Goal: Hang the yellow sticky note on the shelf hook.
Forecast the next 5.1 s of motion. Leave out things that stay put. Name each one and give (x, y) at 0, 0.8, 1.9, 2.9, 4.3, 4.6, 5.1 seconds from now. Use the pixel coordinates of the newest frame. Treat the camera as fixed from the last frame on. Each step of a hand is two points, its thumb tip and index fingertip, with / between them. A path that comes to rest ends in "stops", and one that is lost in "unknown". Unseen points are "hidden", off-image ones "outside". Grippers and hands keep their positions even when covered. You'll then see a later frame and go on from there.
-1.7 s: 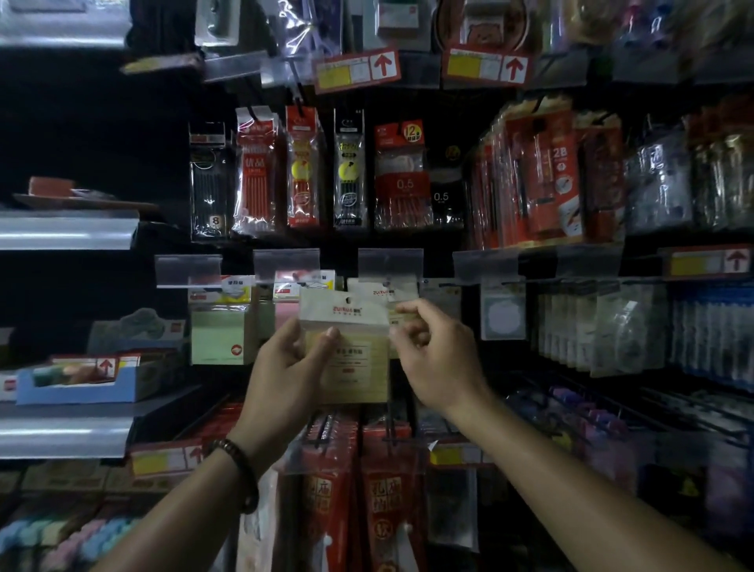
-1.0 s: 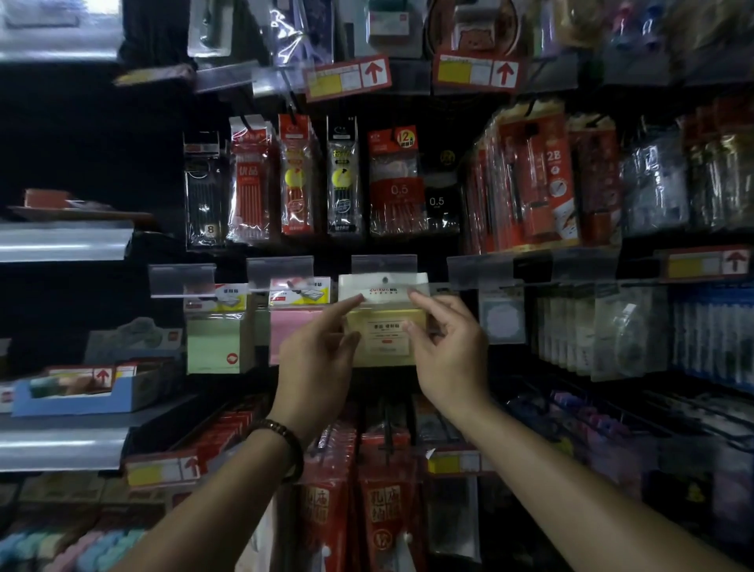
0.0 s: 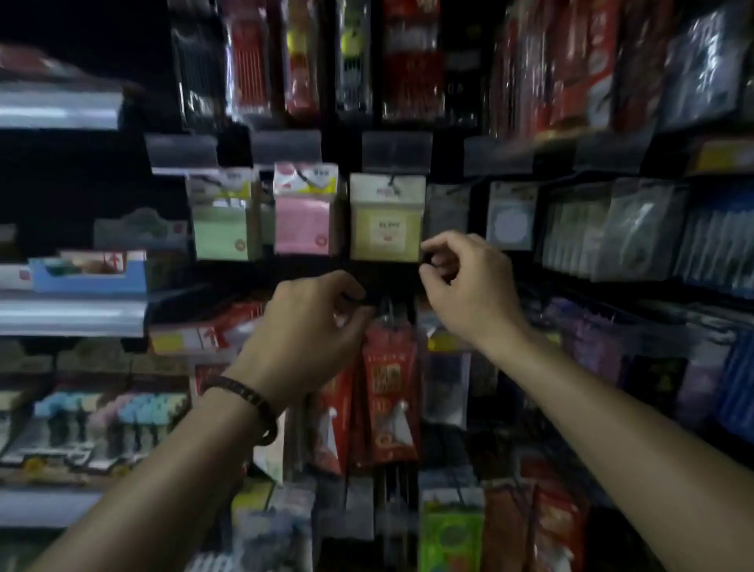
yellow sticky note pack: hidden hidden hidden outside outside outside (427, 387)
yellow sticky note pack: hidden outside outside outside outside outside (351, 388)
left hand: (365, 305)/(363, 295) outside outside outside outside outside (390, 404)/(374, 377)
right hand: (426, 264)/(426, 248) outside outside outside outside outside/(426, 556) (453, 385)/(453, 344)

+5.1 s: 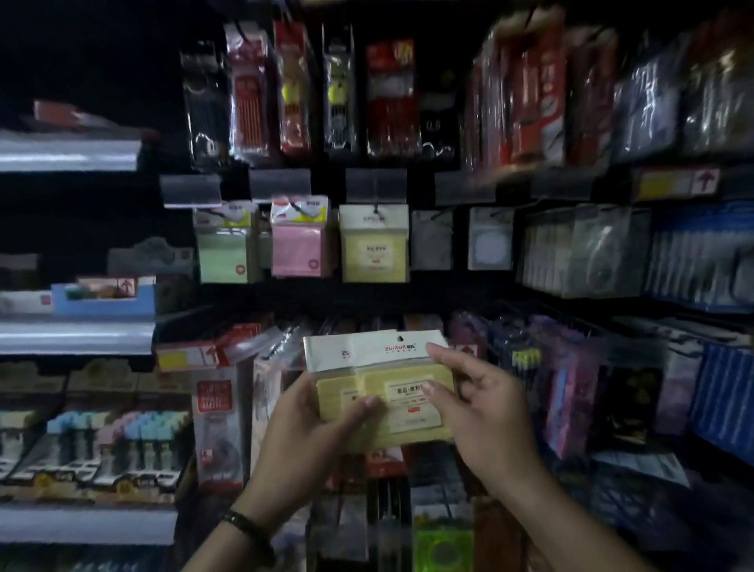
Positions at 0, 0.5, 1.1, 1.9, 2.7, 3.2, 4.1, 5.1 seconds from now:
yellow sticky note pack: (403, 388) (373, 240) (370, 233) (372, 235) (371, 215) hidden hidden hidden
yellow sticky note pack: (337, 392) (262, 266) (272, 268) (298, 265) (336, 263) (374, 237) (374, 238) hidden
left hand: (369, 403)/(356, 380) (275, 269)/(245, 250) (283, 274)/(255, 254) (304, 270)/(278, 242) (335, 259)/(317, 236) (346, 242)/(339, 212) (361, 276)/(358, 236) outside
right hand: (427, 386)/(427, 349) (395, 244)/(399, 212) (395, 236)/(395, 207) (395, 232)/(398, 203) (380, 238)/(387, 209) (404, 235)/(406, 206) (396, 262)/(401, 230) outside

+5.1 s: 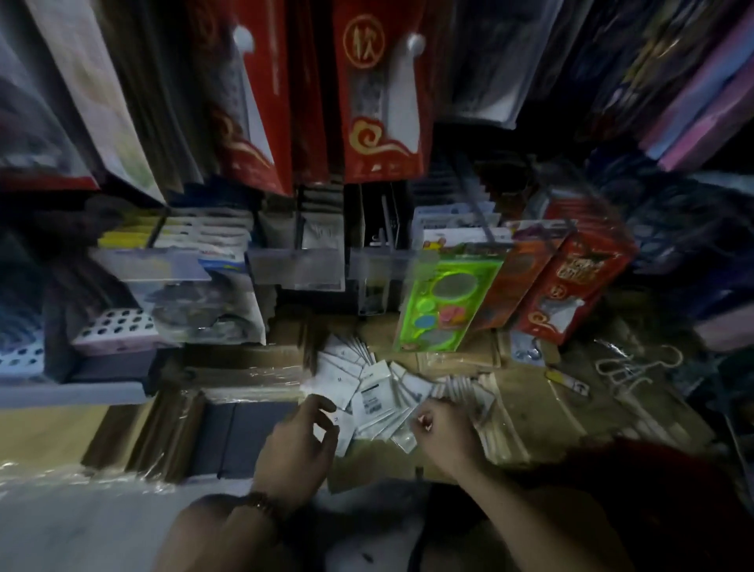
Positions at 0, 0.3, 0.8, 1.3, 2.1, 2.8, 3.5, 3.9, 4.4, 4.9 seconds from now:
yellow sticky note pack: hidden hidden hidden hidden hidden (377, 357) (359, 416) (416, 391) hidden hidden
yellow sticky note pack: (377, 395) (377, 395) (374, 391) (371, 393) (377, 376) (388, 367) (335, 405) (342, 362) hidden hidden
left hand: (337, 429)/(336, 412) (338, 435)/(337, 425) (334, 436)/(328, 413) (338, 429)/(333, 412) (327, 420)/(326, 412) (327, 415)/(327, 409) (353, 428)/(369, 423) (377, 398)/(384, 360) unknown
right hand: (407, 419)/(413, 419) (375, 403)/(394, 403) (381, 412)/(394, 400) (382, 396)/(381, 393) (392, 377)/(405, 375) (390, 367)/(402, 373) (356, 466)/(351, 425) (421, 424)/(419, 384) unknown

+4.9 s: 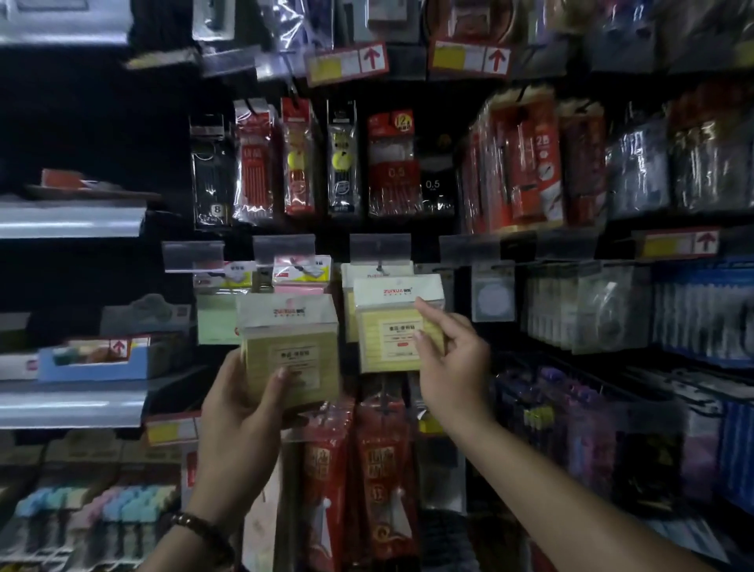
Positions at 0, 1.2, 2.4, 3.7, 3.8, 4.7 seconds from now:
yellow sticky note pack: (399, 323) (376, 298) hidden hidden hidden hidden
yellow sticky note pack: (290, 350) (313, 332) (379, 295) hidden hidden hidden
left hand: (284, 370)/(282, 352) (308, 352)/(304, 331) (374, 306)/(355, 265) outside outside outside
right hand: (419, 336)/(416, 303) (380, 319)/(396, 280) (417, 294)/(417, 269) outside outside outside

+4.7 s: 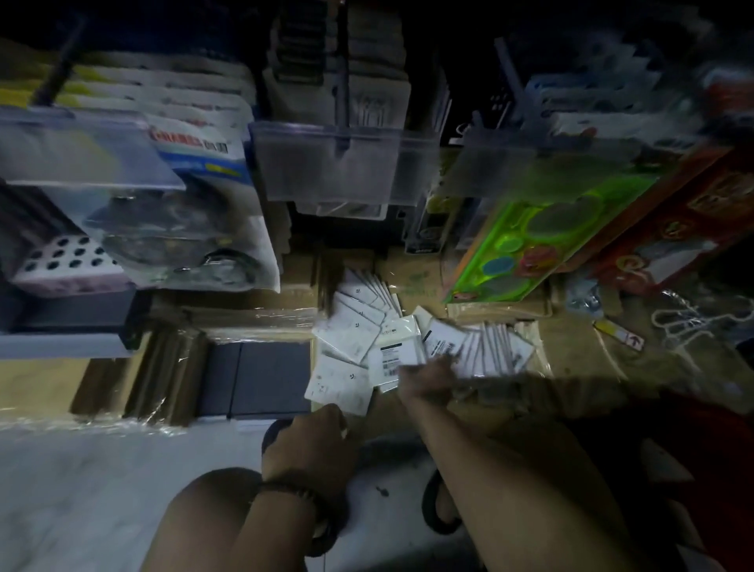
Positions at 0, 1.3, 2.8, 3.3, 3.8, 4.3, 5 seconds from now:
yellow sticky note pack: (396, 356) (389, 378) hidden hidden hidden hidden hidden
left hand: (356, 426)/(346, 428) (394, 391)/(392, 369) unknown
right hand: (405, 367)/(448, 357) (415, 438)/(414, 380) unknown

